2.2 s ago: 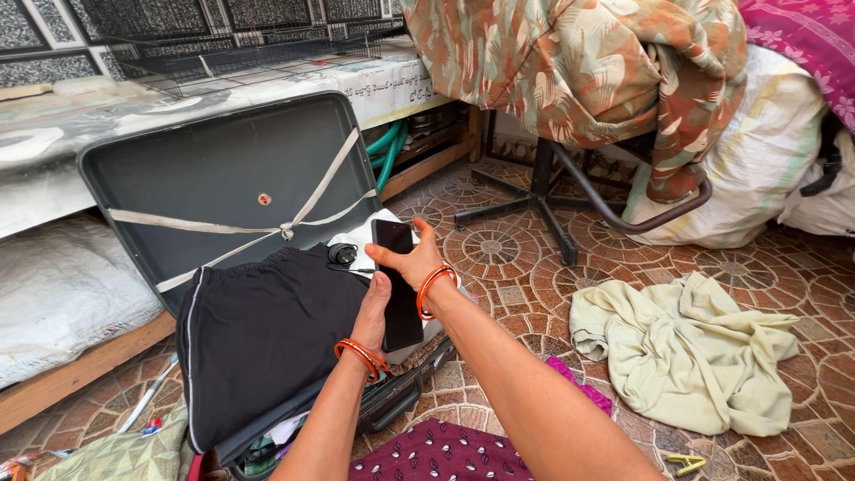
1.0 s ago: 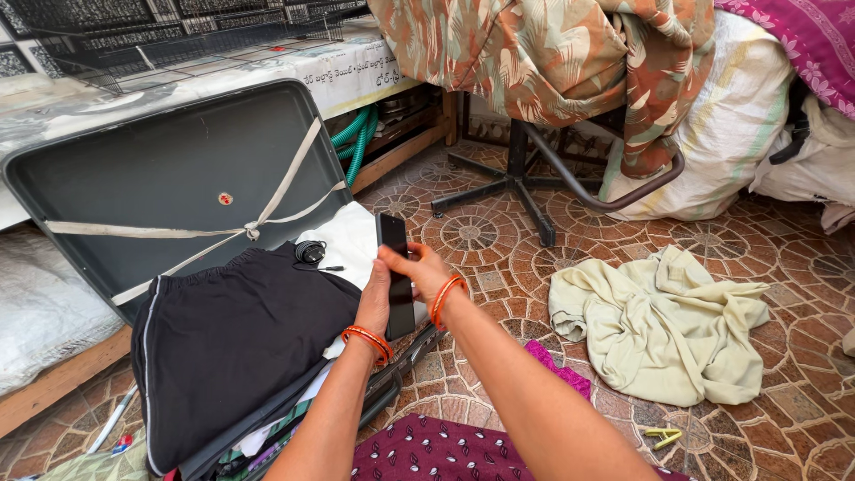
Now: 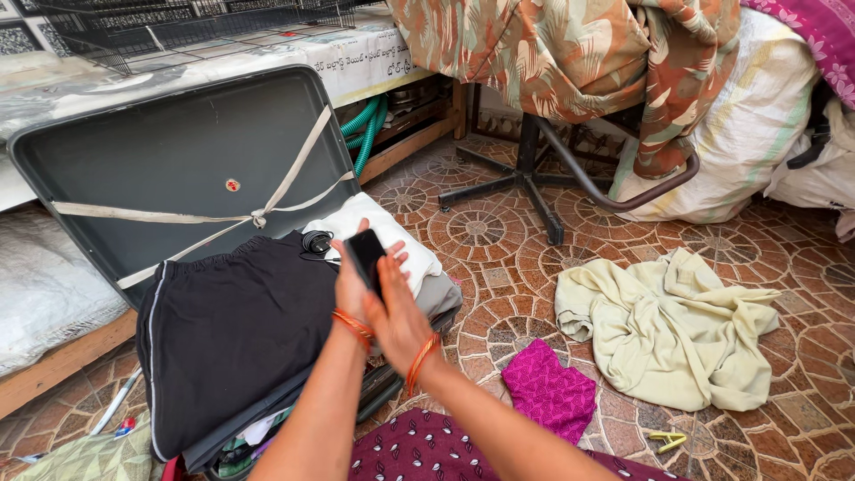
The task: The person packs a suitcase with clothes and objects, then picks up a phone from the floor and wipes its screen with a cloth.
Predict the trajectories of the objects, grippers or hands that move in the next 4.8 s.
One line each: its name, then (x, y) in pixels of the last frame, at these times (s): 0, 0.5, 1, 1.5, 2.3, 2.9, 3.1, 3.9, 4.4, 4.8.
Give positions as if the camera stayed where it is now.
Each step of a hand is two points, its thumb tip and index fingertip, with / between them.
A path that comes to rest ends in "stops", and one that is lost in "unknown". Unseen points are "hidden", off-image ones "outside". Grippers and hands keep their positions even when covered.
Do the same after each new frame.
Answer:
black smartphone: (375, 274) (391, 270) (386, 281) (424, 310) (484, 332) (491, 341) (487, 352) (496, 357) (502, 323) (499, 321)
magenta patterned cloth: (549, 390) (549, 390) (549, 390) (549, 390) (549, 390) (549, 390) (549, 390) (588, 352) (672, 315) (793, 279)
left hand: (331, 244)/(367, 223) (340, 253)/(384, 229) (348, 257)/(373, 237) (384, 257)/(429, 242) (484, 291)/(490, 297) (484, 301)/(506, 320) (489, 310)/(492, 315) (472, 315)/(507, 333) (483, 313)/(514, 340) (497, 326)/(514, 333)
right hand: (370, 299)/(388, 260) (380, 291)/(407, 254) (387, 308)/(396, 275) (422, 334)/(452, 286) (489, 350)/(494, 324) (494, 356)/(501, 332) (496, 351)/(492, 338) (560, 382)/(564, 380) (526, 381)/(534, 349) (528, 340)/(535, 312)

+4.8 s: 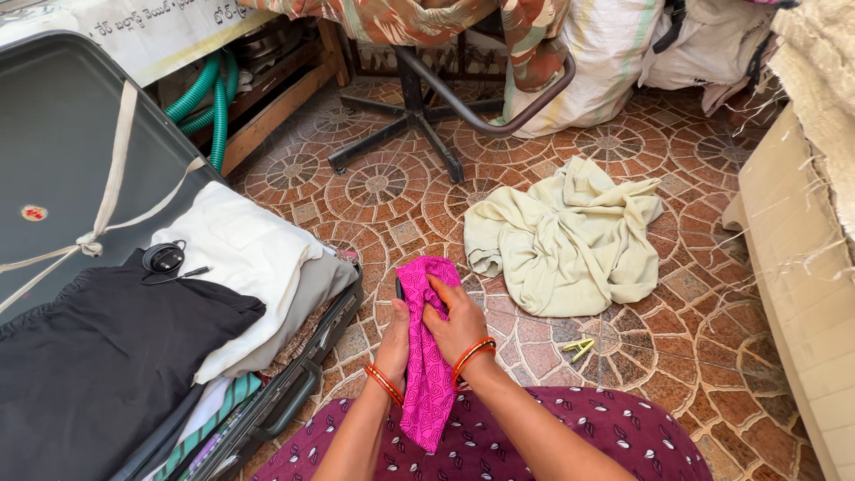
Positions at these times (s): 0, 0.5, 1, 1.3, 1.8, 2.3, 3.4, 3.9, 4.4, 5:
black smartphone: (399, 291) (382, 294) (387, 296) (390, 300) (358, 299) (352, 299) (348, 329) (364, 323) (332, 325) (329, 341)
magenta patterned cloth: (427, 347) (408, 391) (418, 357) (423, 361) (397, 391) (386, 395) (406, 410) (414, 403) (426, 397) (437, 331)
left hand: (393, 299)/(422, 297) (357, 301)/(396, 300) (379, 309)/(423, 305) (389, 312)/(419, 306) (337, 306)/(377, 300) (324, 309)/(367, 301) (308, 315)/(361, 297) (334, 310)/(370, 288) (276, 311)/(330, 280) (257, 319)/(333, 290)
right hand: (427, 307)/(431, 274) (407, 372)/(411, 337) (416, 311)/(421, 277) (425, 318)/(431, 288) (398, 373)/(397, 336) (385, 376)/(383, 343) (407, 387)/(407, 354) (422, 357)/(425, 337) (447, 356)/(444, 346) (366, 357)/(364, 350)

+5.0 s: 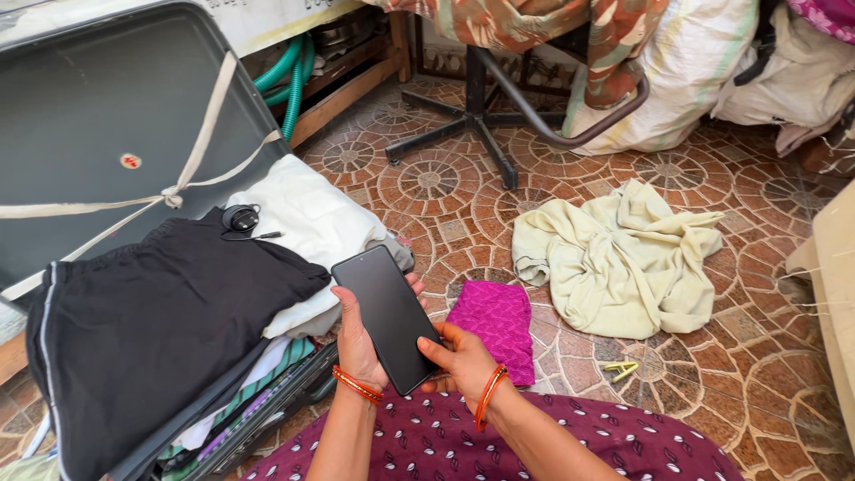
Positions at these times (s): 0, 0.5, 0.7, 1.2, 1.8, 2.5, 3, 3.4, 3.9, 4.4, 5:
black smartphone: (389, 319) (394, 329) (412, 316) (414, 294) (422, 342) (413, 327) (397, 342) (384, 354) (387, 292) (412, 282) (400, 332)
magenta patterned cloth: (492, 329) (492, 329) (492, 329) (492, 329) (478, 325) (471, 339) (442, 349) (428, 351) (447, 319) (462, 318) (450, 325)
left hand: (333, 288)/(398, 272) (341, 293)/(395, 284) (370, 299)/(383, 285) (426, 297)/(400, 283) (403, 315)/(438, 327) (393, 308)/(427, 310) (399, 319)/(424, 298) (376, 322)/(402, 311) (386, 304)/(411, 295) (413, 293)/(437, 297) (398, 313)/(415, 308)
right hand: (421, 340)/(416, 335) (413, 338)/(407, 329) (423, 324)/(422, 316) (432, 342)/(438, 311) (490, 331)/(524, 305) (449, 376)/(452, 359) (431, 420)/(426, 386) (429, 394)/(425, 364) (420, 375)/(417, 347) (432, 368)/(434, 330) (429, 375)/(429, 331)

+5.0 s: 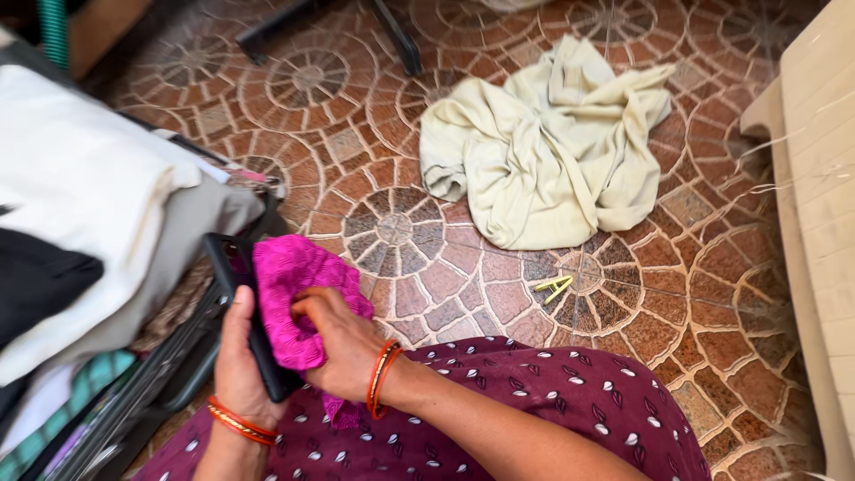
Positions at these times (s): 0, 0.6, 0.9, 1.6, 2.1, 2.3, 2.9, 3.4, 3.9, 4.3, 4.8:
black smartphone: (251, 318) (155, 430) (108, 440) (127, 417) (175, 431) (192, 388) (201, 414) (263, 469) (244, 450) (214, 418) (216, 411)
magenta patterned cloth: (307, 305) outside outside outside outside outside outside outside outside outside outside
left hand: (241, 293)/(275, 278) (150, 434)/(204, 406) (113, 454)/(181, 424) (112, 442)/(173, 413) (139, 441)/(194, 397) (180, 431)/(222, 432) (155, 431)/(205, 395) (204, 433)/(262, 392) (194, 444)/(248, 399) (188, 408)/(240, 380) (168, 409)/(222, 377)
right hand: (301, 369)/(295, 308) outside outside outside/(121, 469) outside/(202, 445) outside/(192, 459) outside/(234, 452) (214, 415)/(188, 369) (258, 394)/(264, 338) (284, 441)/(255, 389) (319, 405)/(278, 374)

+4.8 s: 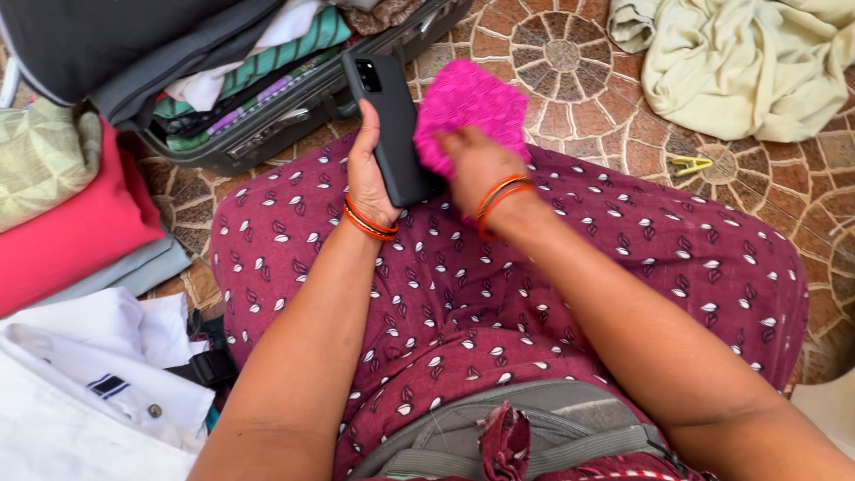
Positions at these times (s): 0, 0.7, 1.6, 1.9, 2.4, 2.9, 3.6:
black smartphone: (394, 130) (395, 131) outside outside outside outside outside
magenta patterned cloth: (470, 118) outside stops
left hand: (360, 105)/(408, 100) (362, 97)/(419, 105) outside outside outside outside outside
right hand: (466, 174)/(441, 130) (622, 109)/(649, 84) outside outside outside outside outside

